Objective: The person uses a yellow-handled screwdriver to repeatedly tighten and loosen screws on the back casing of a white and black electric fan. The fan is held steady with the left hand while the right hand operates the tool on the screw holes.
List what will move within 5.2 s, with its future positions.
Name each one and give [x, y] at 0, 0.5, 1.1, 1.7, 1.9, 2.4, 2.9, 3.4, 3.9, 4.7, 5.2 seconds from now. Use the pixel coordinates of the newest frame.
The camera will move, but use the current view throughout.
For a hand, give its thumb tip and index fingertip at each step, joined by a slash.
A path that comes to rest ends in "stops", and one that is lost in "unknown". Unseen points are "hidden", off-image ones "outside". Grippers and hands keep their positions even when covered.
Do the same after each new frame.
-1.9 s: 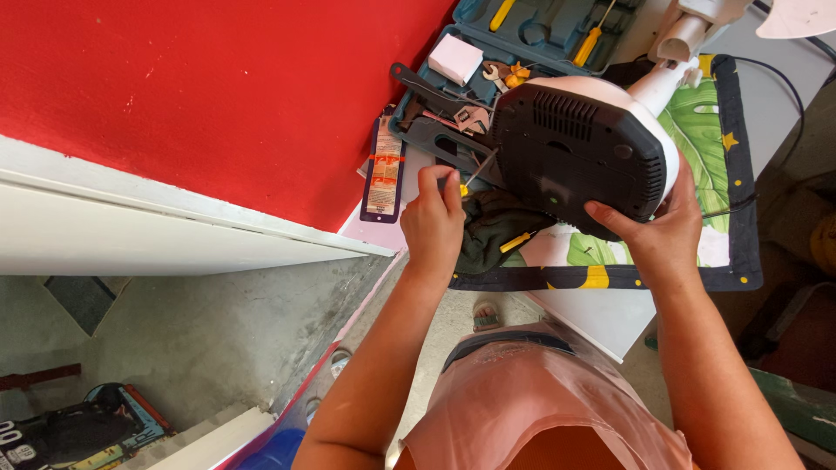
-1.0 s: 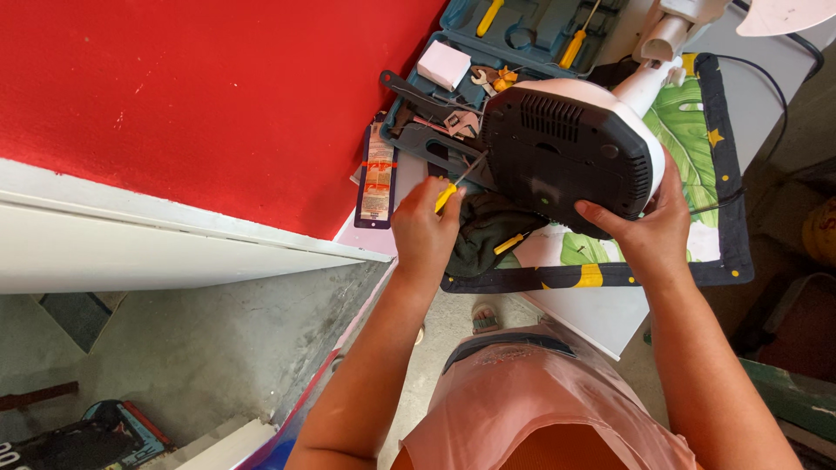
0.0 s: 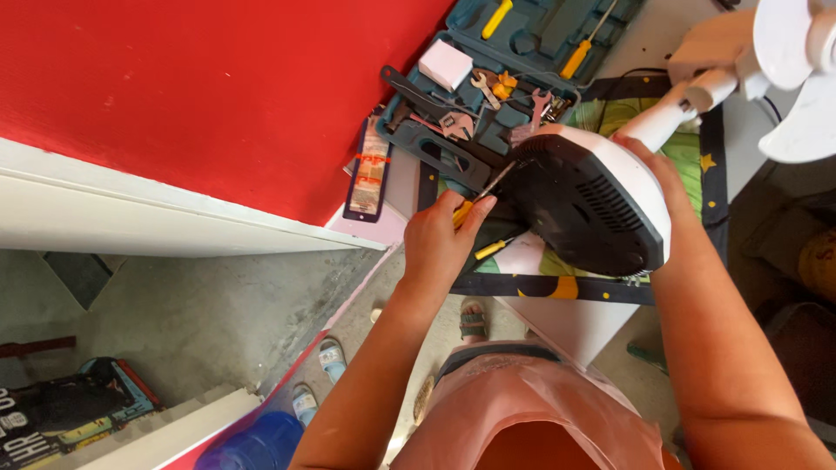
white and black electric fan: [604, 185] [661, 202] [656, 198] [666, 177] [657, 167] [643, 153] [616, 168] [602, 171] [611, 178] stops
yellow-handled screwdriver: [475, 202] [516, 247] [497, 254] [513, 250] [511, 242] [514, 226] [500, 224] [504, 210] [512, 211] [508, 212] [515, 207]
left hand: [488, 200]/[464, 212] [520, 259]/[509, 255] [503, 261]/[491, 267] [521, 257]/[508, 256] [518, 250]/[506, 248] [520, 234]/[509, 237] [506, 229]/[498, 231] [512, 218]/[498, 210] [512, 204]/[506, 214] [507, 219]/[498, 210] [508, 205]/[511, 214]
right hand: [624, 132]/[606, 141] [697, 124]/[714, 100] [681, 129]/[720, 101] [697, 109]/[698, 108] [655, 115]/[646, 128] [668, 100]/[649, 108] [612, 167]/[633, 107] [615, 182]/[630, 114] [617, 184]/[629, 122] [624, 183]/[635, 122] [626, 179]/[640, 118]

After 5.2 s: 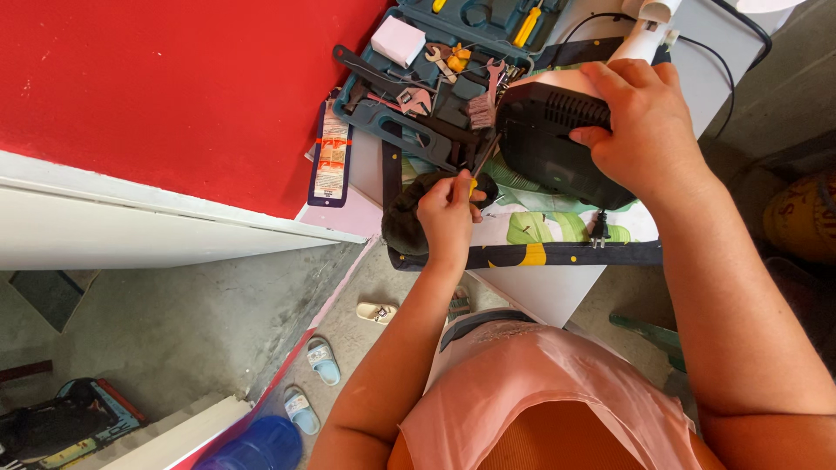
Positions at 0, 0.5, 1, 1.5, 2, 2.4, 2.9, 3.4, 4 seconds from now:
white and black electric fan: [564, 128] [570, 129] [592, 121] [611, 127] [615, 149] [615, 152] [625, 129] [617, 119] [621, 118]
yellow-handled screwdriver: [475, 176] [475, 178] [484, 185] [479, 214] [472, 214] [475, 213] [481, 219] [485, 193] [520, 107]
left hand: [468, 175]/[473, 184] [482, 177]/[474, 175] [480, 185]/[479, 201] [484, 221]/[475, 225] [479, 215]/[473, 221] [483, 216]/[476, 220] [493, 217]/[484, 219] [511, 198]/[483, 191] [567, 142]/[542, 93]
right hand: [580, 133]/[587, 66] [581, 136]/[590, 68] [647, 59]/[661, 74] [628, 68]/[647, 48] [625, 92]/[669, 48] [626, 91]/[670, 33] [633, 74]/[640, 57] [625, 67]/[620, 72] [685, 118]/[658, 91]

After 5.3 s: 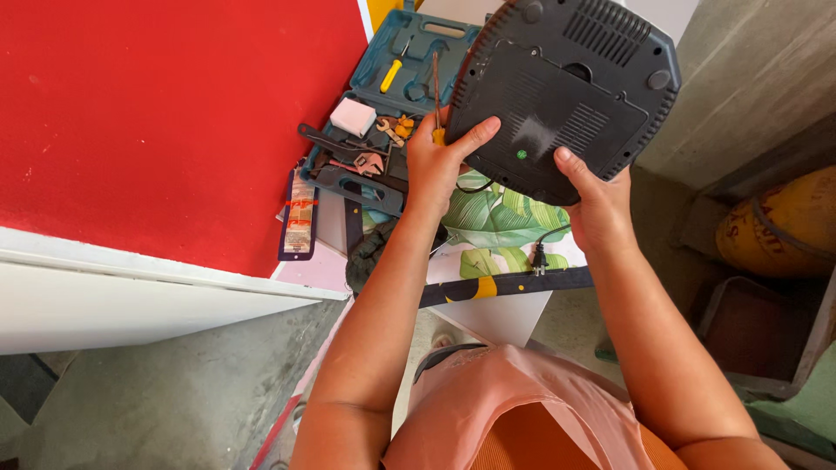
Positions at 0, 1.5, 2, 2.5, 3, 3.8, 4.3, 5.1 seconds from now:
white and black electric fan: [564, 94] [527, 124] [509, 137] [501, 142] [505, 137] [501, 140] [505, 139] [499, 148]
yellow-handled screwdriver: [438, 120] [471, 216] [465, 236] [461, 242] [465, 240] [469, 235] [472, 243] [470, 249]
left hand: [492, 120]/[467, 112] [471, 241]/[462, 240] [475, 234]/[454, 239] [454, 230]/[452, 238] [459, 236]/[451, 238] [469, 238]/[457, 257] [477, 254]/[462, 255] [464, 242]/[458, 247]
right hand: [561, 154]/[580, 120] [526, 181]/[560, 143] [514, 192]/[548, 152] [508, 198]/[538, 155] [511, 195]/[544, 151] [513, 196]/[540, 155] [516, 195]/[544, 153] [514, 202]/[540, 158]

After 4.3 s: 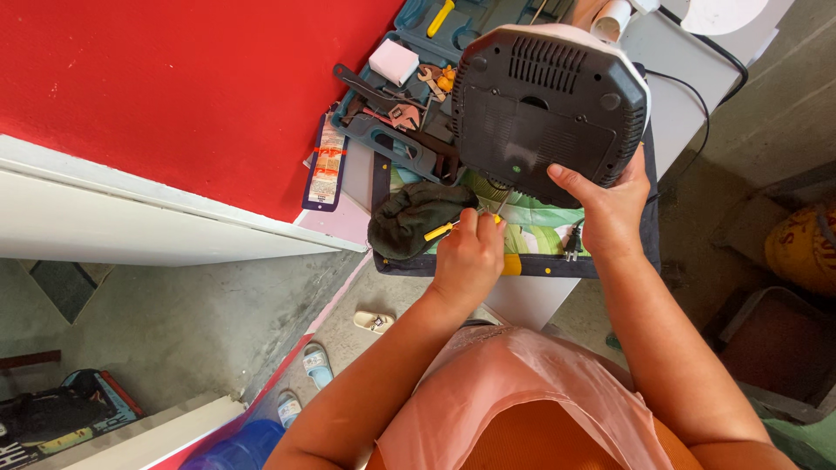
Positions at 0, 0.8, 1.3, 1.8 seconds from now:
white and black electric fan: [551, 110] [543, 120] [569, 84] [677, 22]
yellow-handled screwdriver: [498, 217] [495, 223] [501, 222] [532, 167]
left hand: [502, 228]/[486, 228] [490, 215]/[483, 220] [502, 236]/[493, 224] [546, 177]/[526, 158]
right hand: [553, 172]/[590, 131] [549, 179]/[586, 135] [587, 146]/[615, 103] [716, 43]/[713, 14]

